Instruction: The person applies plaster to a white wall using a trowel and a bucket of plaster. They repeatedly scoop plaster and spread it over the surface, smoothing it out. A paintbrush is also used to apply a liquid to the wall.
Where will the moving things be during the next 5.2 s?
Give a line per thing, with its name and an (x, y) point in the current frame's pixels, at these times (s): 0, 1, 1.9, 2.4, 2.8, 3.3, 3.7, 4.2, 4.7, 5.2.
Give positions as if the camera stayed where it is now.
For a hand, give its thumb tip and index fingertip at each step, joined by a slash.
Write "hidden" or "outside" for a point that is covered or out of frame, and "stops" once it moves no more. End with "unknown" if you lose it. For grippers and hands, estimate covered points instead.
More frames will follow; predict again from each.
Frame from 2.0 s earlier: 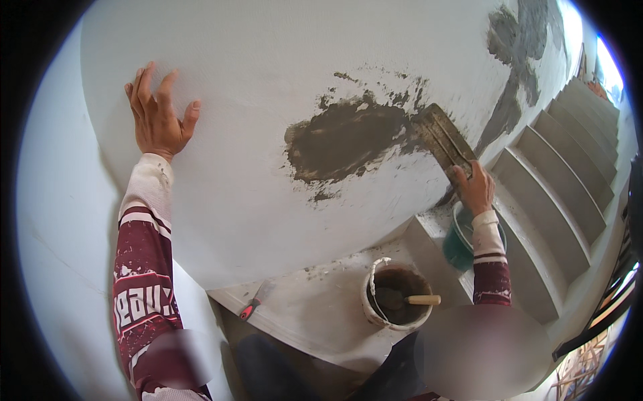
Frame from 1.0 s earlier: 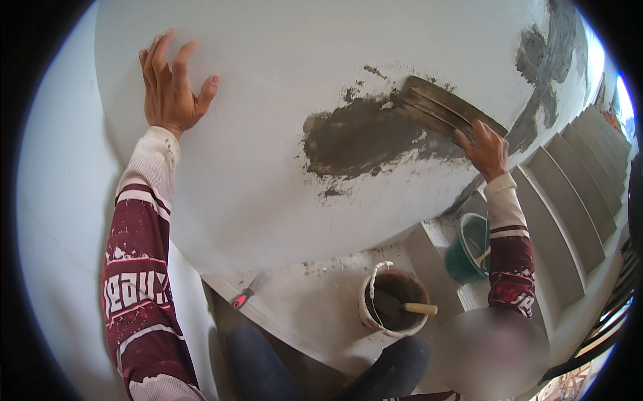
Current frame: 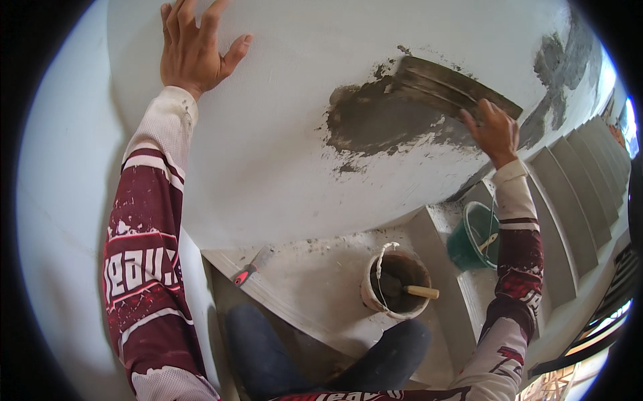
rectangular plastering trowel: (457, 90) (456, 89) (435, 89) (319, 191) (300, 204) (325, 193) (337, 191) (332, 197) (358, 183) (301, 204)
right hand: (466, 110)/(482, 111) (463, 107)/(479, 107) (441, 110)/(457, 108) (319, 217)/(332, 220) (294, 220)/(294, 229) (326, 201)/(317, 211) (333, 197)/(327, 208) (334, 199)/(327, 208) (362, 189)/(353, 199) (299, 213)/(294, 225)

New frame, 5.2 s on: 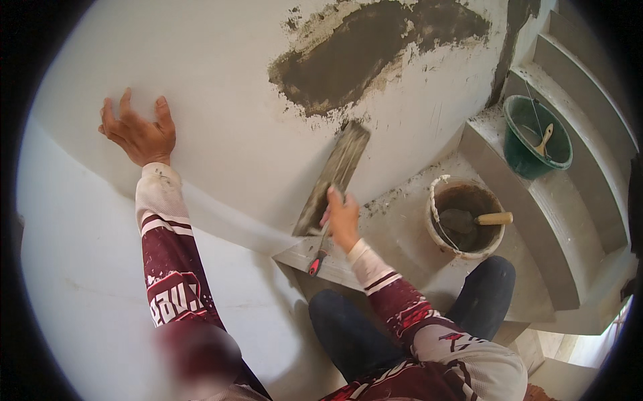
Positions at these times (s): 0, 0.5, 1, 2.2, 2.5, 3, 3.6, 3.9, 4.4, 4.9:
rectangular plastering trowel: (332, 178) (332, 195) (337, 183) (362, 135) (368, 138) (380, 118) (410, 100) (427, 90) (443, 83) (473, 70)
right hand: (332, 189)/(335, 202) (331, 205)/(337, 215) (336, 197)/(339, 207) (358, 153)/(361, 167) (368, 146)/(369, 159) (382, 125)/(379, 139) (417, 95)/(413, 108) (432, 84)/(428, 93) (459, 73)/(456, 80) (483, 67)/(479, 74)

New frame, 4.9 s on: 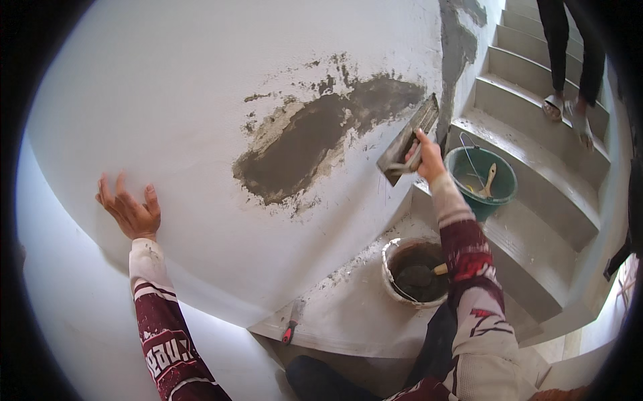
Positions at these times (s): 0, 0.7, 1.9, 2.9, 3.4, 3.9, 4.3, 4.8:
rectangular plastering trowel: (408, 138) (348, 155) (344, 139) (337, 113) (290, 150) (330, 246) (322, 235) (308, 230)
right hand: (417, 133)/(414, 140) (355, 162)/(367, 156) (343, 148)/(351, 156) (338, 129)/(355, 125) (301, 174)/(319, 170) (336, 267)/(348, 264) (331, 253)/(344, 250) (321, 251)/(335, 246)

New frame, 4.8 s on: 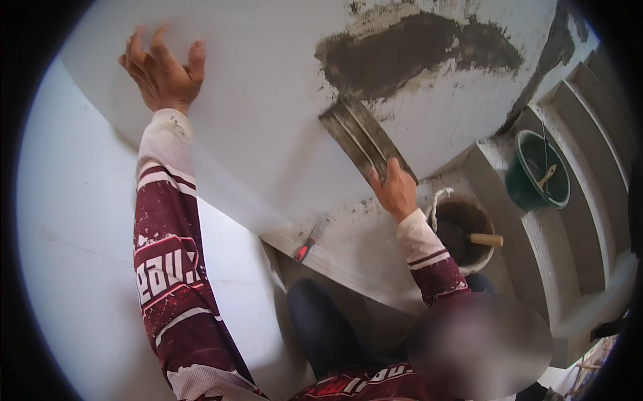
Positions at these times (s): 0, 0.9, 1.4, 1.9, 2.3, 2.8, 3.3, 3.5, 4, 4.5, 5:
rectangular plastering trowel: (366, 145) (337, 127) (332, 137) (375, 65) (397, 107) (408, 72) (453, 63) (484, 61) (476, 62) (454, 63) (472, 78)
left hand: (202, 39)/(171, 22) (203, 40)/(173, 21) (198, 40)/(169, 21) (195, 41)/(166, 22) (190, 42)/(162, 24) (190, 44)/(162, 24) (189, 45)/(163, 24) (190, 44)/(163, 24) (188, 45)/(164, 23) (194, 42)/(165, 22) (193, 44)/(166, 23)
right hand: (373, 172)/(389, 172) (344, 162)/(361, 162) (330, 158)/(348, 158) (364, 89)/(374, 103) (395, 128)/(397, 140) (406, 82)/(406, 97) (450, 70)/(452, 83) (487, 62)/(479, 71) (474, 66)/(474, 71) (460, 72)/(466, 76) (472, 78)/(477, 81)

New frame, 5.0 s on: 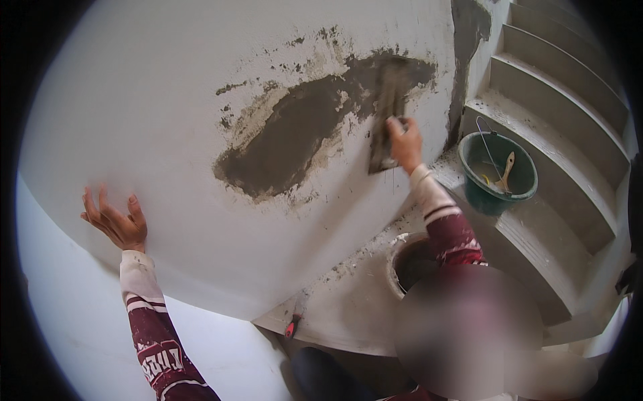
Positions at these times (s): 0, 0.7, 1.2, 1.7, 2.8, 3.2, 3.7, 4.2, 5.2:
rectangular plastering trowel: (389, 114) (388, 124) (360, 165) (299, 206) (270, 180) (329, 89) (273, 233) (410, 109) (444, 243)
left hand: (129, 193)/(104, 182) (126, 195)/(101, 184) (127, 193)/(101, 182) (131, 191)/(105, 180) (134, 183)/(104, 177) (128, 187)/(100, 181) (133, 186)/(107, 177) (138, 210)/(103, 197) (361, 304)/(370, 331)
right hand: (387, 115)/(397, 113) (398, 121)/(403, 125) (361, 167)/(368, 168) (301, 218)/(314, 203) (279, 202)/(294, 180) (323, 102)/(347, 89) (280, 244)/(292, 226) (416, 116)/(417, 120) (443, 308)/(453, 278)

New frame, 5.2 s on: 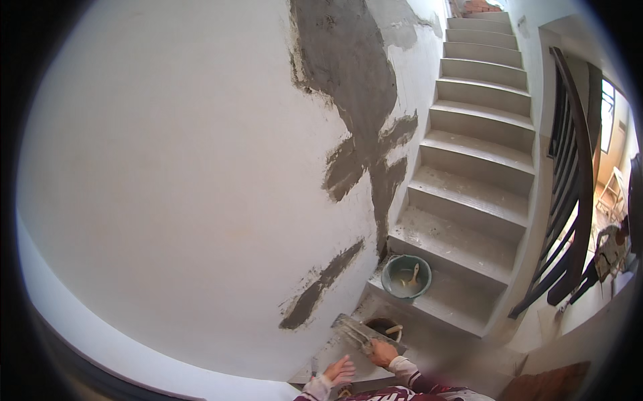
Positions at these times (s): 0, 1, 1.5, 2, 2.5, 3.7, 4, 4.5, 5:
rectangular plastering trowel: (366, 335) (306, 377) (314, 360) (338, 337) (295, 311) (296, 321) (351, 258) (314, 299) (301, 314)
left hand: (344, 358)/(350, 366) (299, 389)/(293, 383) (315, 375)/(311, 364) (320, 360)/(318, 345) (198, 288)/(179, 280) (203, 294)/(191, 278) (200, 292)/(188, 277) unknown
right hand: (368, 354)/(372, 344) outside (374, 389)/(384, 393) (334, 343)/(341, 341) (298, 315)/(301, 320) (302, 315)/(310, 319) (352, 260)/(347, 271) (313, 304)/(307, 312) (307, 313)/(302, 319)

